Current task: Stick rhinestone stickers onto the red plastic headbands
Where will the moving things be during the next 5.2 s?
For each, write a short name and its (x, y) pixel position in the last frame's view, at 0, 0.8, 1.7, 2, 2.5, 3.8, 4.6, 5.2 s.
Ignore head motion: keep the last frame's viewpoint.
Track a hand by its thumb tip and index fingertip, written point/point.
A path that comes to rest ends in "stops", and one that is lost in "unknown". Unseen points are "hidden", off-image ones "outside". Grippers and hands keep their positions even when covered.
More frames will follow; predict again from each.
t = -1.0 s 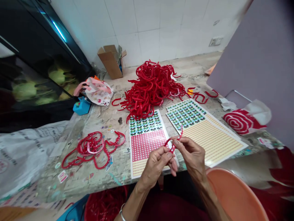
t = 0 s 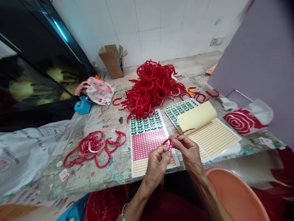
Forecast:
red plastic headband: (168, 143) (170, 145) (169, 143) (169, 146) (169, 146) (151, 148) (152, 159) (152, 150)
red rhinestone sticker strip: (179, 135) (172, 144) (170, 144) (172, 142) (171, 144) (153, 149) (154, 159) (154, 150)
left hand: (171, 151)/(171, 158) (172, 152)/(173, 157) (172, 151)/(174, 156) (171, 155)/(174, 157) (171, 155)/(175, 155) (152, 159)/(157, 160) (152, 169)/(157, 166) (154, 159)/(158, 159)
right hand: (173, 141)/(174, 142) (173, 144)/(171, 139) (171, 147)/(168, 140) (170, 150)/(171, 132) (170, 151)/(170, 135) (157, 143)/(154, 142) (165, 154)/(158, 154) (177, 143)/(174, 143)

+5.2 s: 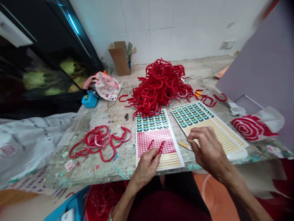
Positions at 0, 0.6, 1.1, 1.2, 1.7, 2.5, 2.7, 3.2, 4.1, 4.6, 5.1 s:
red plastic headband: (160, 148) (166, 148) (167, 150) (168, 151) (168, 148) (171, 153) (170, 151) (168, 155) (127, 131) (125, 132) (125, 132)
red rhinestone sticker strip: (161, 148) (168, 148) (169, 151) (169, 151) (169, 149) (172, 153) (171, 152) (169, 157) (129, 132) hidden hidden
left hand: (162, 156)/(165, 157) (167, 157)/(169, 160) (168, 159)/(171, 158) (168, 160)/(172, 158) (167, 158)/(171, 156) (172, 160)/(174, 162) (169, 157)/(172, 161) (163, 151)/(172, 159) (133, 138)/(133, 135) (147, 144)/(152, 142) (151, 139)/(155, 139)
right hand: (188, 142)/(185, 142) (177, 145)/(171, 142) (175, 146)/(176, 149) (176, 147)/(177, 151) (180, 152)/(182, 156) (179, 149)/(179, 151) (179, 147)/(179, 143) (171, 151)/(170, 150) (169, 133)/(166, 135) (153, 107)/(154, 111) (173, 114)/(174, 117)

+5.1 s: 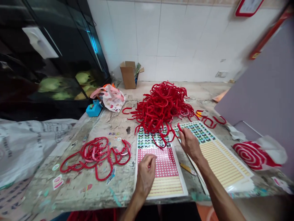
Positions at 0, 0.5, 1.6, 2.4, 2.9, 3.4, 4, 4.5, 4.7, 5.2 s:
yellow craft knife: (187, 169) (187, 169) (187, 169) (185, 171) (160, 166) hidden hidden (142, 174) (143, 174) (225, 150)
red plastic headband: (176, 131) (186, 134) (183, 158) (147, 152) (137, 162) stops
red plastic headband: (159, 141) (179, 161) stops
red plastic headband: (169, 134) (176, 135) (184, 131) stops
red rhinestone sticker strip: hidden hidden hidden hidden hidden hidden hidden hidden (138, 178) (217, 153)
left hand: (155, 159)/(159, 159) (166, 149)/(168, 147) (173, 160)/(174, 157) (145, 164)/(145, 163) (134, 177)/(135, 177) (134, 177)/(135, 177) (134, 177)/(136, 178) (134, 176)/(136, 177) stops
right hand: (178, 134)/(178, 136) (188, 137)/(186, 133) (183, 144)/(181, 148) (185, 168)/(186, 169) (166, 169)/(163, 168) (149, 170)/(147, 170) (143, 175)/(143, 176) (141, 177)/(143, 177) (142, 177)/(144, 177) (228, 147)/(223, 147)

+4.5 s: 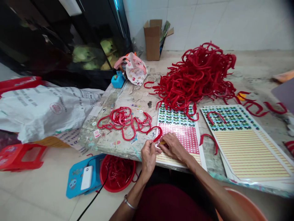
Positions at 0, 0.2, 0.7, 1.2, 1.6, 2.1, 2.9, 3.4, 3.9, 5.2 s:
yellow craft knife: (163, 143) (165, 143) outside (230, 146) (218, 142) (205, 138) stops
red plastic headband: (158, 132) (158, 132) (158, 131) (219, 127) (214, 115) (212, 113) (240, 103) (260, 105) (293, 110) (210, 128)
red rhinestone sticker strip: hidden (159, 145) (284, 142) (213, 146) (209, 137) (215, 136) (258, 121) outside outside (216, 132)
left hand: (155, 143)/(156, 143) (155, 143)/(156, 143) (156, 142)/(156, 142) (210, 140)/(209, 141) (206, 131)/(206, 131) (204, 129)/(203, 128) (242, 122)/(230, 121) unknown
right hand: (161, 145)/(162, 145) (162, 145)/(164, 146) outside (218, 147)/(221, 146) (217, 137)/(212, 140) (227, 137)/(219, 135) (260, 126)/(245, 126) unknown

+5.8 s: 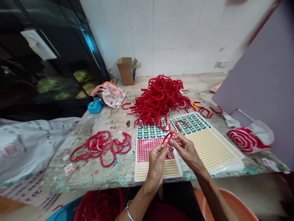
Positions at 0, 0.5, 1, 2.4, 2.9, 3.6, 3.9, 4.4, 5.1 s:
red plastic headband: (168, 136) (168, 137) (168, 138) (169, 140) (168, 141) (169, 142) (171, 144) (172, 146) (176, 150)
red rhinestone sticker strip: (171, 138) (171, 139) (171, 139) (172, 141) (172, 141) (177, 142) (182, 141) (182, 139) (185, 136)
left hand: (169, 147)/(173, 148) (171, 149)/(172, 149) (171, 149)/(173, 149) (172, 151)/(174, 152) (170, 149)/(172, 156) (171, 151)/(172, 156) (172, 152)/(173, 158) (171, 153)/(174, 159) (173, 154)/(175, 159)

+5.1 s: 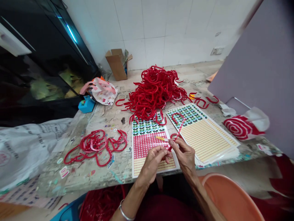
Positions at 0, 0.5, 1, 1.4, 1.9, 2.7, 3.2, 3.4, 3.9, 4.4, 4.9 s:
red plastic headband: (171, 145) (170, 143) (169, 143) (168, 146) (170, 151) (168, 150) (168, 152) (168, 153) (169, 153) (168, 151) (143, 139)
red rhinestone sticker strip: (180, 130) (178, 135) (171, 141) (170, 136) (172, 140) (171, 142) (172, 144) (172, 146) (171, 149) (169, 150) (144, 138)
left hand: (168, 149)/(171, 154) (170, 146)/(173, 151) (169, 149)/(172, 154) (170, 151)/(174, 152) (171, 155)/(175, 159) (171, 156)/(173, 159) (169, 156)/(171, 163) (170, 157)/(173, 160) (170, 158)/(172, 163) (168, 157)/(173, 157) (143, 148)/(148, 147)
right hand: (171, 143)/(171, 143) (172, 143)/(169, 140) (172, 141)/(167, 135) (169, 147)/(166, 137) (171, 147)/(166, 136) (169, 151)/(166, 140) (170, 149)/(168, 140) (169, 151)/(168, 140) (170, 150)/(170, 136) (172, 142)/(172, 133) (155, 136)/(154, 132)

